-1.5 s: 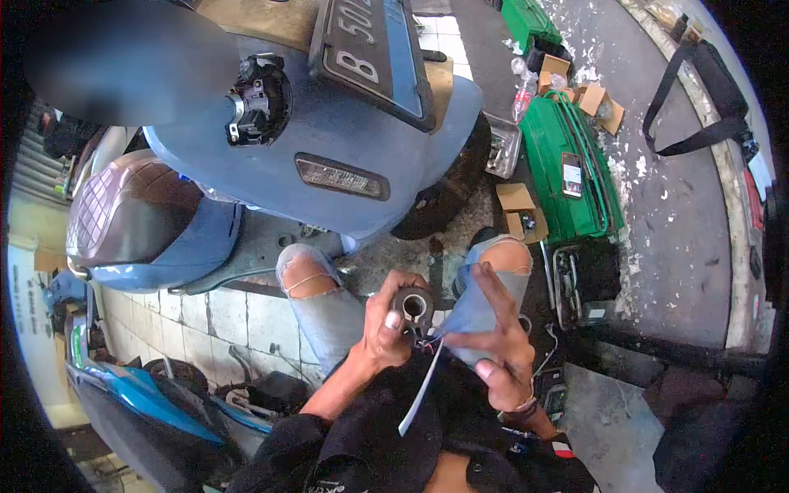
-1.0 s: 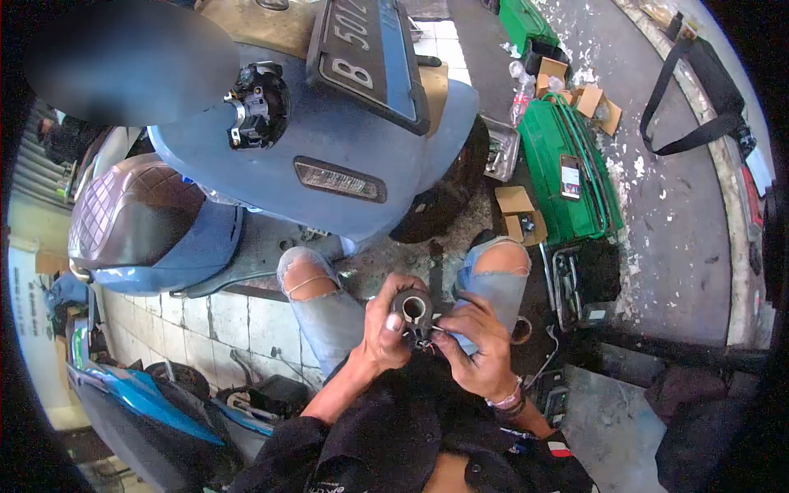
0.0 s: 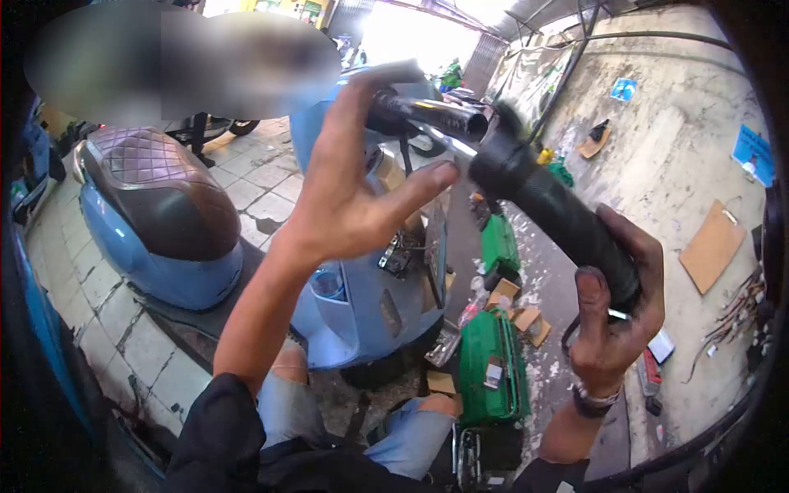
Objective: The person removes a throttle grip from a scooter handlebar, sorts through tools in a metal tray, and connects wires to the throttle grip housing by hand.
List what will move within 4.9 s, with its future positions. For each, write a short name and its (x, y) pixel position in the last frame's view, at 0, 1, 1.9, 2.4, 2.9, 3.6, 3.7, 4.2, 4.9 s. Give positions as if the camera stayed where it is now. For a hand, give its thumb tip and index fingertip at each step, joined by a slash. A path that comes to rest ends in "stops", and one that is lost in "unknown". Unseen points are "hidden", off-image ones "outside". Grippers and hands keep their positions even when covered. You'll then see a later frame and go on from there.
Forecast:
black throttle grip with wired housing: (552, 216) (574, 159) (514, 140) (464, 127) (437, 123) (434, 121) (434, 121) (434, 121) (449, 119)
small metal scissors: (598, 320) hidden hidden (543, 199) (482, 180) (391, 374) (406, 346) hidden hidden
left hand: (435, 153)/(400, 68) (463, 161)/(490, 114) (443, 151)/(463, 104) (370, 147)/(389, 80) (392, 132)/(433, 82) (343, 281)/(341, 254) (345, 247)/(346, 219) (363, 166)/(345, 136) (380, 144)/(373, 115)
right hand: (588, 269)/(606, 213) (555, 230)/(590, 128) (475, 183)/(492, 102) (483, 168)/(502, 100) (463, 162)/(481, 90) (370, 365)/(378, 356) (377, 330)/(406, 303) (369, 275)/(420, 237) (377, 265)/(417, 226)

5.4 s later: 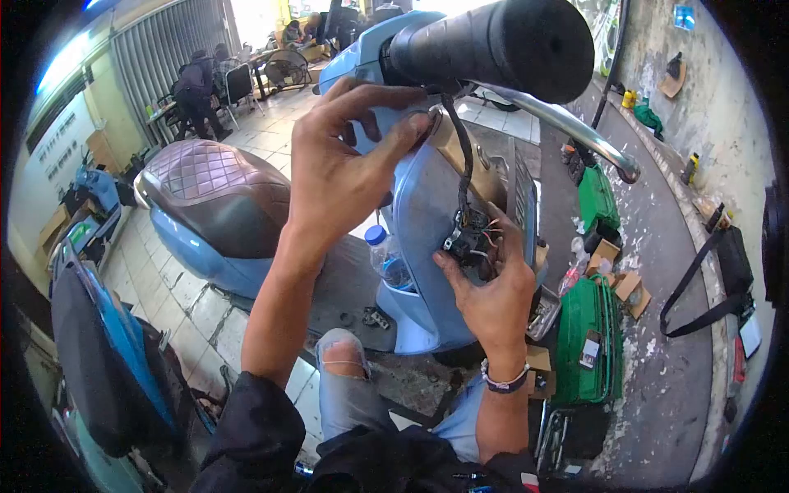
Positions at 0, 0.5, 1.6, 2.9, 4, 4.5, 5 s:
black throttle grip with wired housing: (487, 52) (456, 32) (503, 51) (497, 63) (486, 52) (442, 34) (554, 117)
black wired handlebar switch assembly: (470, 239) (467, 247) (473, 246) (532, 191) (525, 238) (475, 233) (475, 233)
small metal scissors: hidden hidden hidden hidden (545, 310) (493, 302) (509, 329)
left hand: (421, 123)/(407, 100) (434, 89)/(412, 31) (458, 89)/(502, 6) (454, 99)/outside (474, 111)/outside (463, 109)/outside (530, 178)/(571, 36)
right hand: (441, 255)/(490, 208) (439, 260)/(488, 207) (448, 260)/(507, 211) (495, 214)/(556, 158) (489, 260)/(562, 203) (466, 289)/(511, 233) (490, 304)/(521, 269)

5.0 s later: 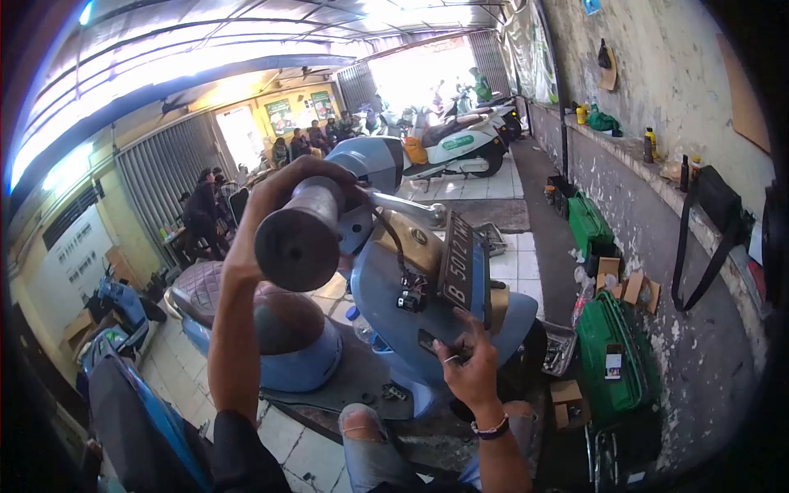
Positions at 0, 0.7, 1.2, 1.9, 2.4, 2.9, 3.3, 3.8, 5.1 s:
black throttle grip with wired housing: (302, 237) (41, 194) (332, 440) (364, 410) (445, 379) (457, 369) (459, 354) (445, 340) (446, 352)
small metal scissors: (457, 355) (462, 387) (392, 439) (373, 378) (373, 378) hidden hidden hidden hidden
left hand: (348, 250)/(347, 175) (127, 208)/(215, 110) (349, 427)/(329, 418) (364, 417)/(364, 392) (427, 361)/(432, 340) (435, 345)/(429, 326) (434, 331)/(431, 319) (424, 325)/(418, 316) (428, 343)/(429, 319)
right hand: (439, 341)/(456, 309) (448, 379)/(457, 362) (400, 437)/(393, 427) (374, 414)/(373, 403) (440, 383)/(448, 362) (444, 377)/(459, 346) (457, 350)/(467, 323) (447, 327)/(446, 313) (455, 334)/(449, 332)

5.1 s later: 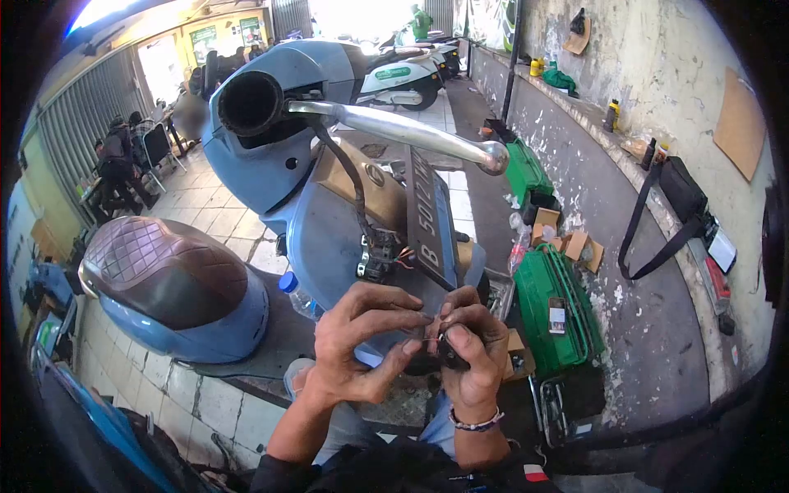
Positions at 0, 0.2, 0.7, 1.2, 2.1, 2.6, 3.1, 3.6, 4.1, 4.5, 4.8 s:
black throttle grip with wired housing: (444, 352) (443, 354) (446, 356) (457, 356) (472, 356) (470, 356) (467, 359) (412, 338) (387, 321) (389, 319) (397, 316)
left hand: (416, 339)/(419, 310) (419, 351)/(424, 324) (422, 356)/(422, 336) (424, 347)/(423, 329) (431, 345)/(440, 332) (426, 338)/(427, 350) (435, 351)/(435, 342) (379, 274)/(400, 261) (344, 262)/(355, 242) (355, 272)/(364, 246) (364, 290)/(370, 273)
right hand: (454, 328)/(442, 322) (446, 331)/(437, 323) (447, 338)/(434, 334) (430, 351)/(445, 327) (461, 347)/(466, 336) (484, 351)/(490, 335) (456, 352)/(467, 336) (453, 283)/(446, 280) (429, 267)/(423, 257) (437, 271)/(427, 260) (444, 275)/(433, 262)

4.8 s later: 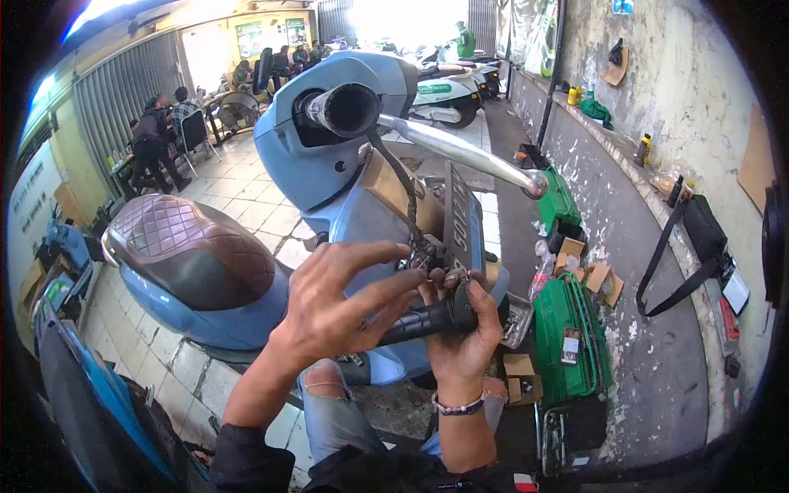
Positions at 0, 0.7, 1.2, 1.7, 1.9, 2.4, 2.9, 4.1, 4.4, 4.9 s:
black throttle grip with wired housing: (427, 320) (423, 322) (397, 324) (386, 318) (387, 320) (387, 325) (388, 324) (382, 325) (398, 328) (402, 330)
left hand: (400, 292)/(410, 276) (409, 268)/(415, 245) (375, 271)/(383, 251) (369, 277)/(377, 256) (371, 276)/(379, 256) (375, 275)/(380, 261) (384, 277)/(384, 266) (370, 287)/(363, 273) (369, 290)/(361, 276) (377, 292)/(374, 271)
right hand: (475, 286)/(466, 273) (473, 280)/(465, 271) (432, 281)/(424, 269) (417, 276)/(408, 265) (415, 275)/(405, 261) (416, 275)/(405, 263) (417, 276)/(409, 268) (385, 292)/(387, 276) (379, 295)/(381, 275) (386, 294)/(390, 282)

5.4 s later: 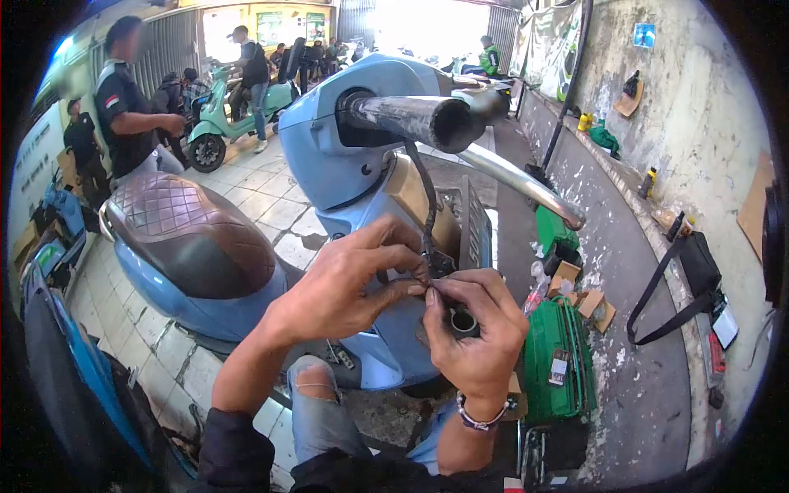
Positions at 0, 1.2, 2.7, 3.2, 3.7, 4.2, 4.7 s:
black throttle grip with wired housing: (454, 323) (454, 317) (409, 350) (413, 346) stops
left hand: (418, 292)/(414, 271) (419, 285)/(419, 266) (383, 317)/(374, 302) (384, 317)/(377, 292) (389, 316)/(389, 301) (374, 315)/(368, 298) (376, 310)/(377, 295)
right hand: (434, 293)/(444, 282) (439, 285)/(444, 277) (397, 317)/(401, 307) (403, 314)/(408, 305) (409, 314)/(412, 306) (401, 313)/(404, 304) (402, 312)/(405, 303)

